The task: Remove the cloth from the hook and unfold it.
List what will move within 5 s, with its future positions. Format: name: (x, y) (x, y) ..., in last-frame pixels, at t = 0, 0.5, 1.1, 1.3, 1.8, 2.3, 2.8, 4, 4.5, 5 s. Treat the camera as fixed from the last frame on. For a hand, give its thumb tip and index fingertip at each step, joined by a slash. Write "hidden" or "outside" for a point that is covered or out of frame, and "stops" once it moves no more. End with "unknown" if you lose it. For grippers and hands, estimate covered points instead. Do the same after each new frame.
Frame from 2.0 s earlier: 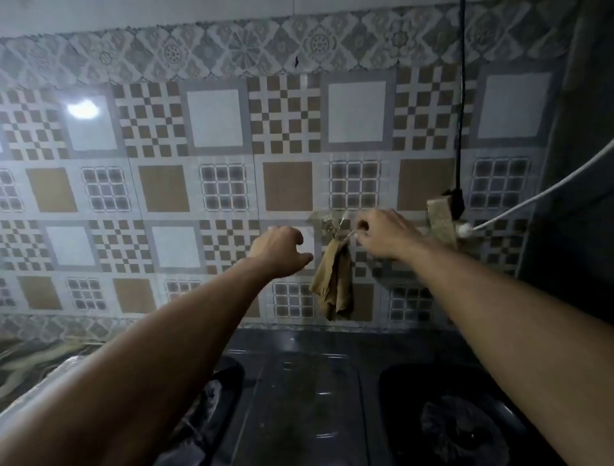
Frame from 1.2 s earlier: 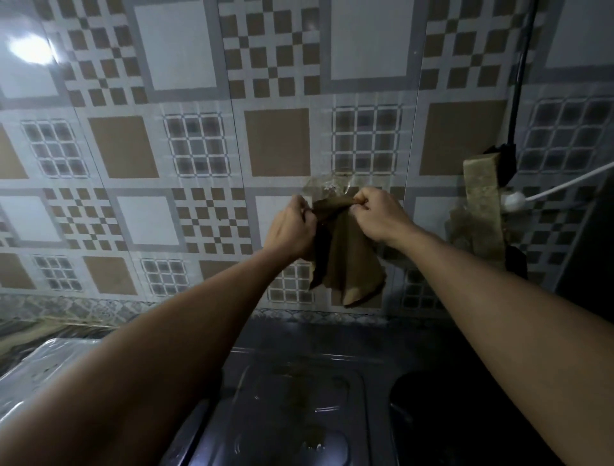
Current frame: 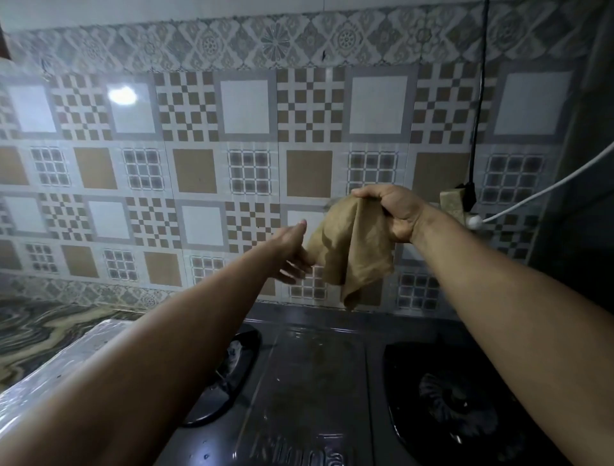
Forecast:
tan cleaning cloth: (352, 246) (338, 256) (319, 267) (325, 271) (328, 269) (327, 298) (326, 301) (312, 290) (325, 282) (298, 325)
left hand: (304, 221)/(311, 265) (298, 225)/(296, 236) (278, 230)/(282, 221) (282, 240)/(284, 235) (285, 241)/(285, 240) (282, 284)/(283, 281) (285, 278)/(286, 277) (316, 253)/(308, 256) (318, 266)/(322, 267) (208, 299)/(193, 295)
right hand: (352, 193)/(350, 200) (354, 217)/(350, 213) (356, 237)/(362, 222) (366, 235)/(363, 232) (365, 234)/(363, 240) (363, 276)/(360, 282) (361, 275)/(358, 279) (331, 255)/(310, 261) (337, 246)/(320, 262) (296, 312)/(304, 302)

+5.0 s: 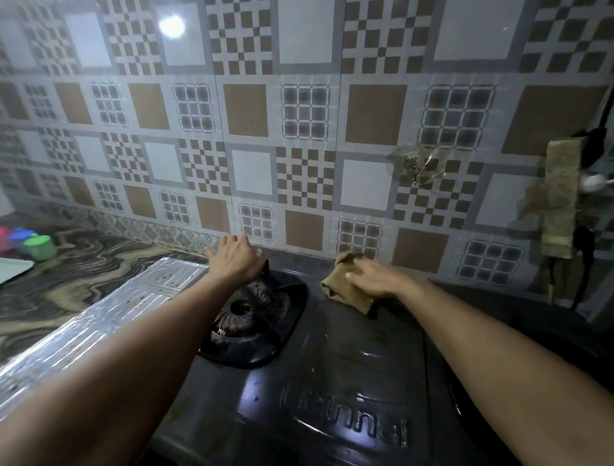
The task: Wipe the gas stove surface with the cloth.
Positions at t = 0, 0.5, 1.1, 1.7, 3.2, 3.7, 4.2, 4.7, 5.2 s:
tan cleaning cloth: (347, 283) (314, 268) (249, 252) (245, 253) (345, 292) (343, 283) (340, 321) (301, 368) (237, 405)
left hand: (258, 248)/(243, 243) (242, 260)/(222, 244) (222, 265)/(196, 245) (221, 265)/(187, 245) (298, 281)/(278, 272) (300, 279)/(281, 277) (295, 279)/(280, 271) (217, 297)/(209, 294) (117, 342)/(112, 356)
right hand: (347, 270)/(355, 261) (302, 271)/(321, 249) (240, 260)/(248, 241) (234, 262)/(247, 241) (317, 304)/(315, 283) (321, 293)/(315, 272) (312, 337)/(314, 304) (285, 392)/(283, 347) (198, 444)/(225, 372)

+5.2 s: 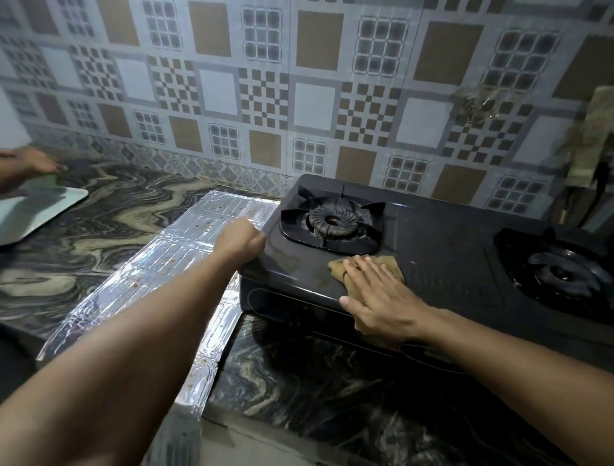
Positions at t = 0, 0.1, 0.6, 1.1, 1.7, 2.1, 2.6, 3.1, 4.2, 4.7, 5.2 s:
tan cleaning cloth: (365, 276) (364, 279) (276, 260) (249, 244) (275, 223) (264, 221) (284, 195) (296, 182) (321, 184) (311, 180) (369, 194)
left hand: (253, 238)/(252, 248) (242, 250)/(247, 258) (218, 268)/(245, 268) (213, 267)/(232, 267) (250, 247)/(254, 253) (261, 252)/(252, 254) (269, 219)/(268, 221) (279, 193)/(259, 191) (282, 204)/(263, 189) (300, 194)/(310, 182) (299, 194)/(305, 184)
right hand: (343, 298)/(346, 258) (353, 306)/(347, 258) (269, 283)/(264, 243) (230, 257)/(243, 259) (247, 227)/(266, 220) (269, 224)/(273, 218) (289, 200)/(288, 194) (299, 190)/(300, 184) (319, 188)/(300, 174) (315, 184)/(307, 169) (376, 202)/(362, 187)

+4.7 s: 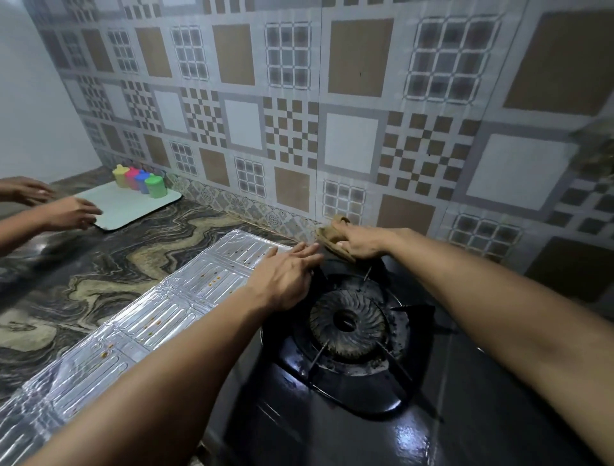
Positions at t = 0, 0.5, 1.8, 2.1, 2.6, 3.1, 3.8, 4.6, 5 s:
tan cleaning cloth: (336, 238) (416, 273) (506, 304) (582, 336) (505, 300) outside outside outside outside
left hand: (307, 269)/(326, 249) (307, 267)/(321, 251) (485, 311)/(464, 286) (490, 308)/(470, 306) (475, 300)/(462, 290) outside/(583, 332) outside outside outside
right hand: (339, 246)/(334, 222) (424, 287)/(407, 258) (492, 315)/(508, 282) (570, 328)/(588, 316) (503, 305)/(502, 285) outside outside outside outside

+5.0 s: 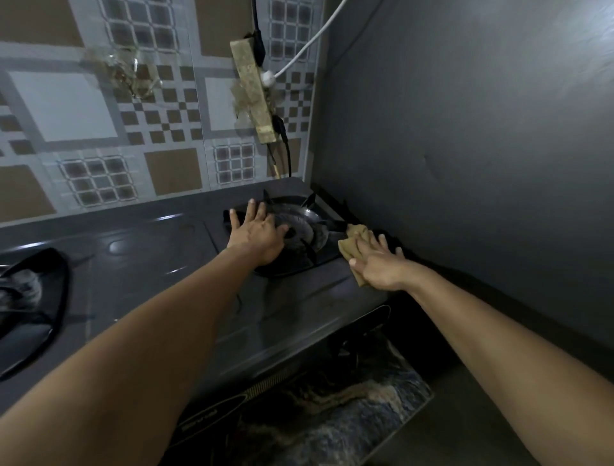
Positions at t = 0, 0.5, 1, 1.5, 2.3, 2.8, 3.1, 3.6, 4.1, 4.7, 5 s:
tan cleaning cloth: (357, 251) (349, 265) (330, 295) (255, 302) (193, 256) (113, 239) (198, 206) (220, 204) (117, 277) (114, 274) (81, 225)
left hand: (285, 225)/(270, 215) (281, 227)/(270, 215) (281, 226)/(269, 215) (185, 224)/(171, 212) (68, 264)/(29, 242) (54, 258)/(29, 245) (53, 259)/(26, 245) (53, 260)/(31, 248) (50, 258)/(39, 252) (46, 256)/(50, 258) (51, 257)/(38, 247)
right hand: (352, 258)/(357, 233) (348, 266)/(353, 244) (326, 297)/(321, 272) (236, 330)/(236, 289) (156, 272)/(176, 238) (88, 263)/(84, 236) (154, 210)/(179, 193) (168, 204)/(205, 196) (103, 307)/(89, 260) (91, 296)/(98, 260) (59, 238)/(66, 216)

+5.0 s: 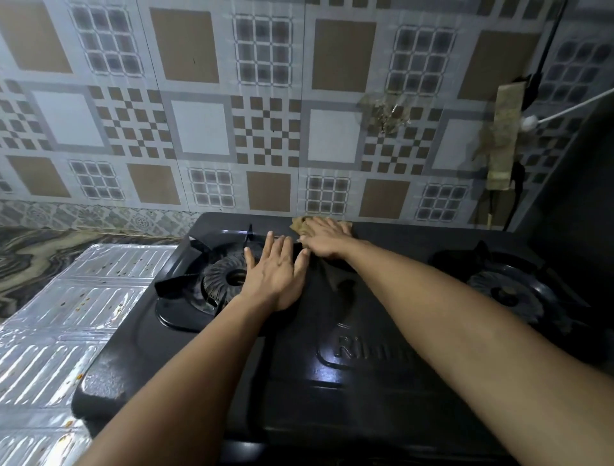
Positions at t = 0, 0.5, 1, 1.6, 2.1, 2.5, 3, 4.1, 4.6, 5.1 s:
tan cleaning cloth: (315, 229) (337, 235) (354, 299) (455, 350) (478, 373) (612, 404) (587, 410) (150, 381) (84, 396) (263, 400)
left hand: (305, 250)/(292, 238) (304, 252)/(287, 233) (304, 252)/(286, 234) (305, 253)/(287, 236) (380, 293)/(370, 286) (377, 322)/(370, 320) (376, 329)/(377, 305) (25, 359)/(60, 368) outside/(10, 400) (160, 376)/(171, 362)
right hand: (302, 235)/(306, 218) (322, 244)/(327, 227) (337, 318)/(347, 283) (425, 355)/(451, 326) (454, 380)/(473, 346) (575, 400)/(603, 383) (580, 423)/(589, 381) (121, 442)/(140, 351) (69, 435)/(71, 413) (281, 440)/(249, 384)

